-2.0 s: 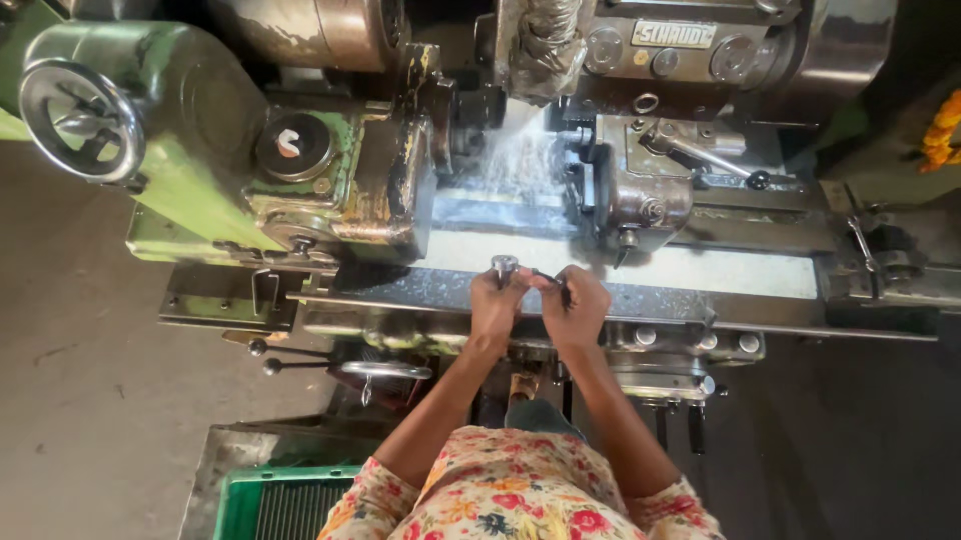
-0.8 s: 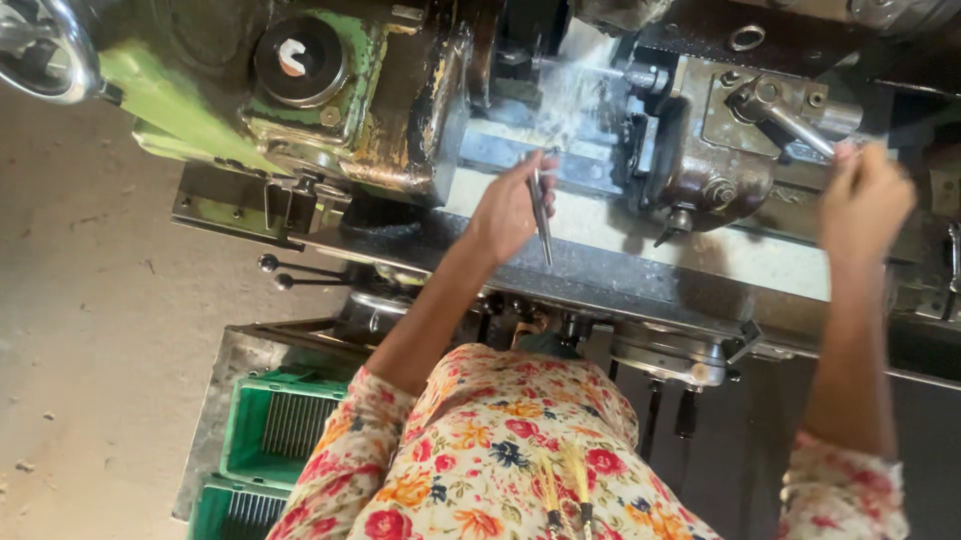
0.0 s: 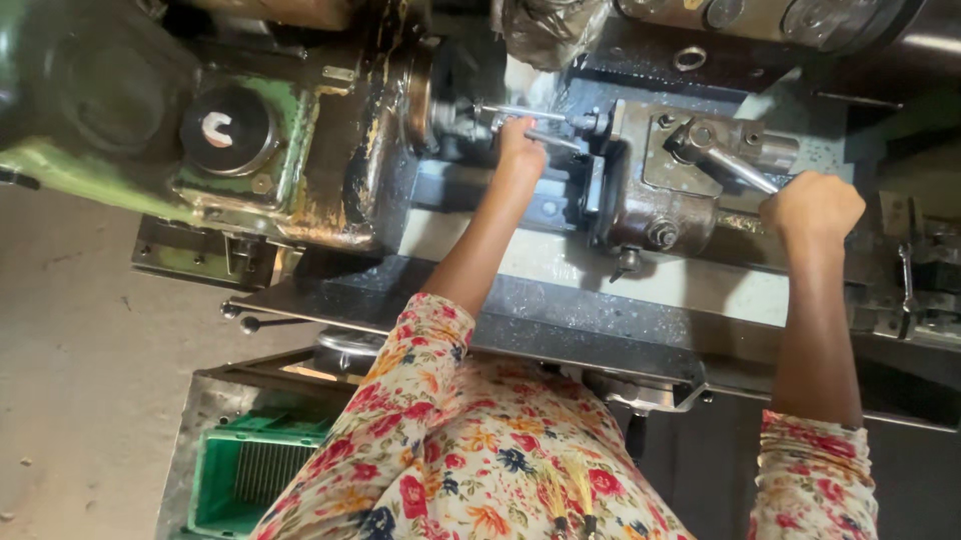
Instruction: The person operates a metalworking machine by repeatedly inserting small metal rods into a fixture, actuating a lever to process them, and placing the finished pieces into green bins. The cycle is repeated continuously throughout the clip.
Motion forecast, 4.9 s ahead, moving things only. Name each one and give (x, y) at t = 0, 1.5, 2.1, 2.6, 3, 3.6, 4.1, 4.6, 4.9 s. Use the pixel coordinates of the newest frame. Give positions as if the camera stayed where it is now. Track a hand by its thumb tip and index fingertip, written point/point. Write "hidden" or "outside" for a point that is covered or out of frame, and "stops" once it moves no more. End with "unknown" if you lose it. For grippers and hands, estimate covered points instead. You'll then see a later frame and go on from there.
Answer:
chrome lever with black knob: (742, 171) (740, 182) (742, 183) (742, 180) (723, 193) (721, 195) (737, 195) stops
thin steel rod: (550, 139) (515, 156) (512, 141) (515, 133) (517, 128) (515, 129) stops
thin steel rod: (522, 112) (514, 169) (509, 151) (506, 144) (507, 138) (506, 139) (464, 157) (432, 174) (308, 356)
small steel clamp collar: hidden (489, 135) (483, 125) (477, 121) (474, 121) (468, 122) (466, 122) hidden hidden
small steel clamp collar: (478, 108) (467, 167) (462, 149) (457, 154) (454, 155) (449, 157) (445, 159) (435, 147) (310, 350)
left hand: (534, 98)/(519, 94) (494, 121)/(492, 118) (485, 107)/(490, 109) (479, 106)/(486, 111) (479, 105)/(484, 106) (478, 104)/(481, 108) (445, 127)/(474, 124) (449, 155)/(438, 155) (342, 334)/(336, 351)
right hand: (778, 207)/(798, 199) (778, 212)/(798, 215) (778, 217)/(795, 213) (777, 215)/(793, 212) (748, 244)/(770, 244) (747, 241)/(763, 240) (785, 236)/(838, 243) (605, 349)/(618, 343) (571, 354)/(579, 352)

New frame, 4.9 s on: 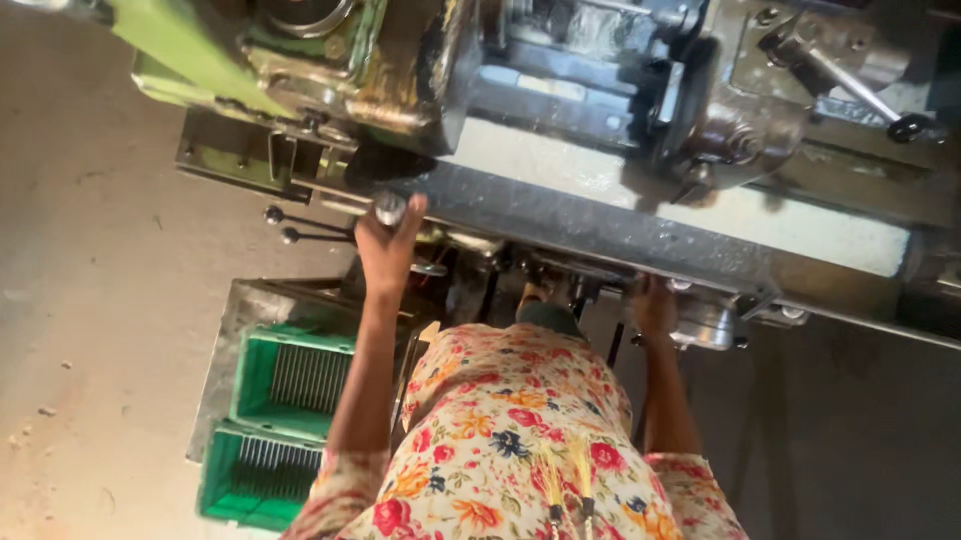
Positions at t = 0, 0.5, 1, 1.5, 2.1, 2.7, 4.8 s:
thin steel rod: (390, 212) (456, 269) (449, 299) (434, 325) (413, 319) (379, 334) hidden
small dark-handled key wrench: hidden (502, 292) (501, 312) (486, 330) (458, 319) (517, 310) (498, 328)
small steel clamp collar: (390, 208) (456, 269) (449, 299) (434, 325) (413, 319) (491, 302) (472, 326)
left hand: (420, 198)/(411, 218) (480, 257)/(469, 276) (471, 290)/(456, 293) (450, 309)/(435, 315) (429, 303)/(427, 304) (389, 342)/(379, 339) (420, 341)/(409, 321)
right hand: (634, 255)/(640, 256) (497, 263)/(491, 280) (488, 283)/(484, 304) (479, 309)/(473, 323) (438, 315)/(453, 326) (502, 304)/(510, 301) (487, 327)/(498, 324)

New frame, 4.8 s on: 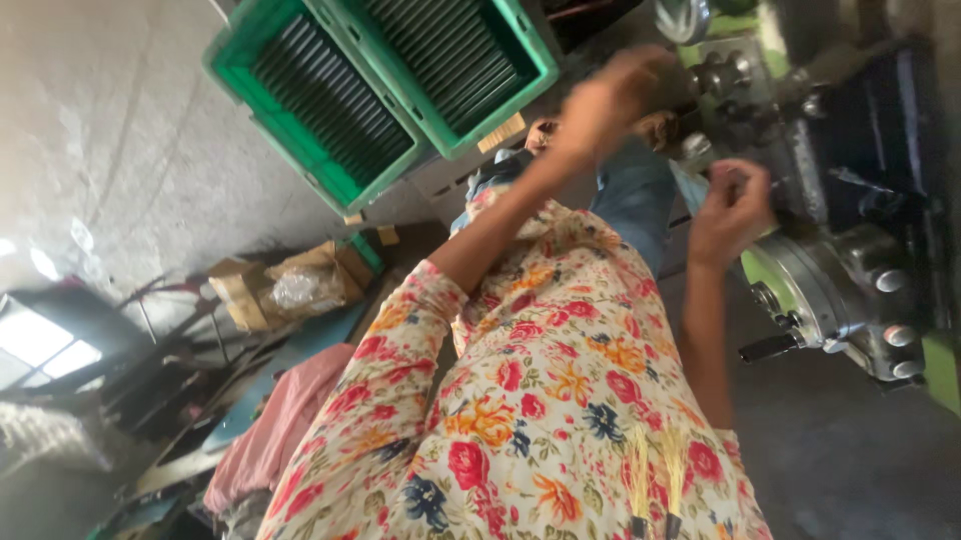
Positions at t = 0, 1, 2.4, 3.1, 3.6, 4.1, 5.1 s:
thin steel rod: hidden hidden (789, 119) (893, 169) outside outside outside
small dark-handled key wrench: (727, 177) hidden (884, 193) outside outside hidden hidden
small steel clamp collar: (697, 147) hidden (803, 115) outside outside outside outside
left hand: (620, 106)/(633, 70) (759, 206)/(779, 190) (821, 133)/(797, 153) outside/(955, 156) outside outside outside
right hand: (720, 165)/(725, 171) (746, 182)/(722, 209) (880, 187)/(885, 223) outside outside outside outside

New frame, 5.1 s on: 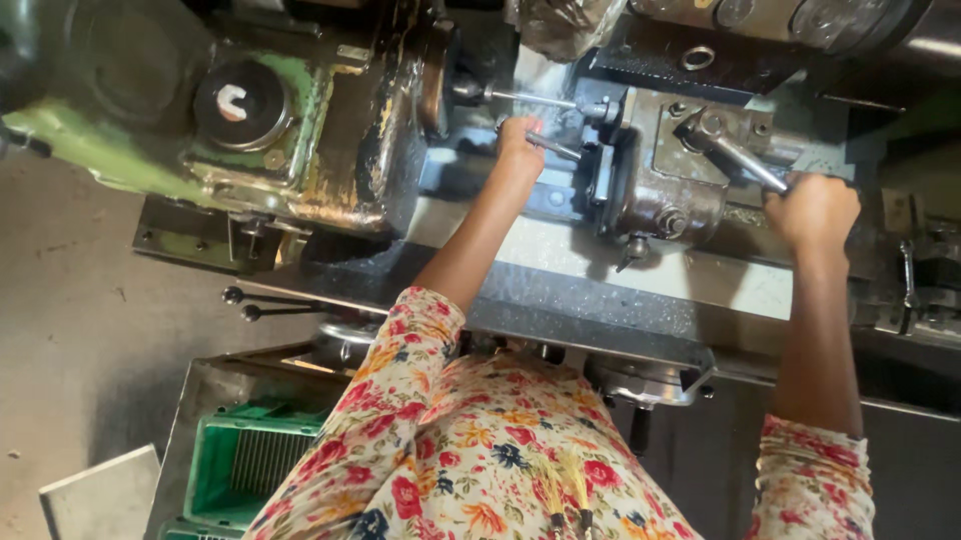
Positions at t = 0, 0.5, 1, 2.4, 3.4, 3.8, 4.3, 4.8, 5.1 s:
thin steel rod: (533, 99) (532, 101) (548, 168) (530, 123) (533, 114) (530, 129) (302, 229) (380, 309) (414, 344)
thin steel rod: (550, 145) (558, 124) (543, 153) (527, 112) (533, 101) stops
small steel clamp collar: (488, 93) (486, 96) hidden (481, 125) (483, 130) (480, 125) (295, 215) (377, 303) (414, 342)
small steel clamp collar: (503, 126) (503, 122) (502, 119) (494, 94) stops
left hand: (533, 101)/(530, 97) (550, 113)/(541, 90) (524, 90)/(529, 92) (499, 82)/(497, 83) (493, 79)/(500, 83) (500, 81)/(504, 84) (327, 213)/(318, 211) (363, 320)/(367, 323) (431, 327)/(427, 345)
right hand: (764, 186)/(784, 186) (781, 194)/(803, 191) (759, 229)/(777, 226) (791, 187)/(810, 187) (754, 221)/(776, 226) (801, 210)/(851, 211) (638, 320)/(642, 317) (479, 362)/(477, 356) (455, 336)/(452, 340)

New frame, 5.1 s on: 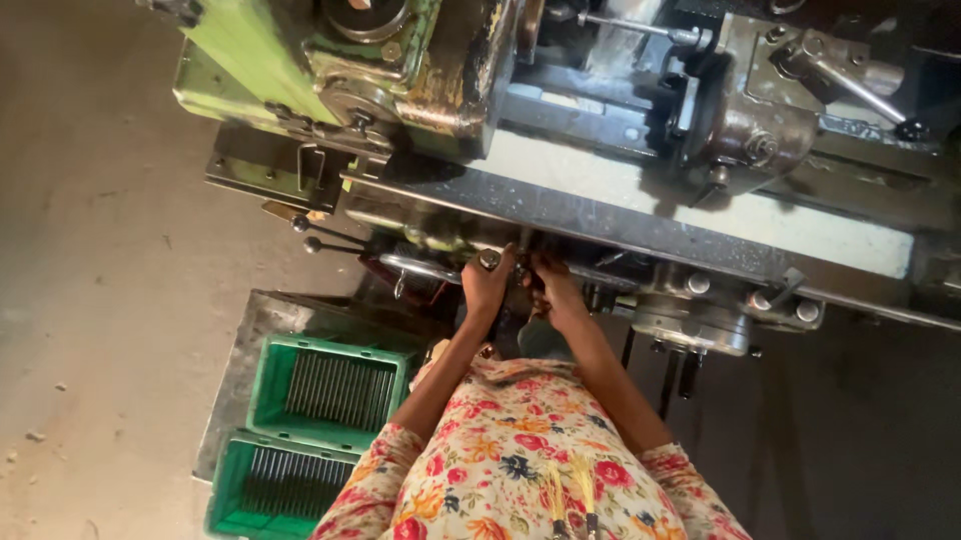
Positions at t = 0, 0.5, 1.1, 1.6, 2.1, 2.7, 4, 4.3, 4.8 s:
thin steel rod: (490, 261) (494, 306) (443, 295) (474, 362) (354, 378) hidden hidden hidden hidden
small dark-handled key wrench: (536, 279) (539, 316) (483, 300) (461, 314) (622, 332) (627, 339) (604, 349) (520, 316) (525, 325)
small steel clamp collar: (490, 260) (494, 306) (443, 295) (446, 312) (529, 327) (607, 341) (589, 353) (498, 319) (497, 315)
left hand: (509, 244)/(501, 264) (513, 298)/(496, 296) (452, 271)/(445, 271) (439, 285)/(463, 312) (370, 385)/(351, 362) (369, 396)/(369, 376) unknown
right hand: (532, 253)/(528, 258) (517, 286)/(516, 304) (464, 290)/(475, 295) (449, 309)/(458, 302) (607, 327)/(615, 324) (620, 340)/(625, 334) (596, 349)/(602, 346) (513, 318)/(521, 315) (518, 322)/(521, 319)

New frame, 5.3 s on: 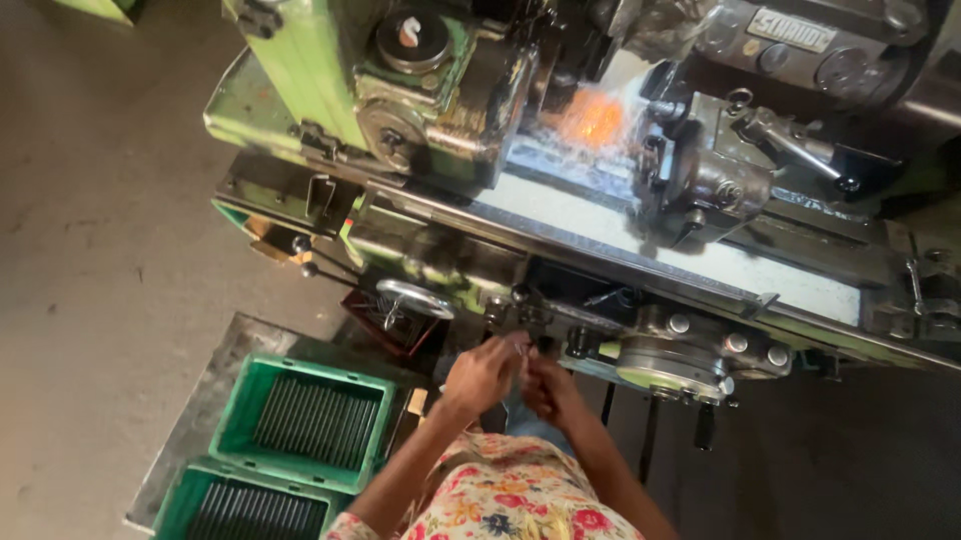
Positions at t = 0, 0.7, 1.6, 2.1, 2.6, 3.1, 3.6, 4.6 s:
thin steel rod: hidden (465, 393) (502, 295) (522, 318) (578, 219) (576, 219) (597, 172) (622, 135)
small dark-handled key wrench: (521, 348) (506, 353) (553, 298) (566, 281) (624, 223) hidden hidden hidden
small steel clamp collar: (490, 340) (471, 347) (503, 287) (530, 267) (582, 204) (574, 170) (579, 131) hidden
left hand: (518, 359)/(518, 340) (485, 342)/(485, 347) (519, 290)/(524, 297) (542, 261)/(524, 289) (594, 209)/(581, 236) (582, 174)/(584, 186) (591, 133)/(594, 134) (613, 91)/(604, 90)
right hand: (532, 346)/(528, 370) (502, 353)/(502, 346) (534, 286)/(558, 304) (564, 274)/(572, 278) (624, 220)/(628, 227) (799, 185)/(803, 200) (811, 202)/(831, 194) (809, 199)/(825, 200)

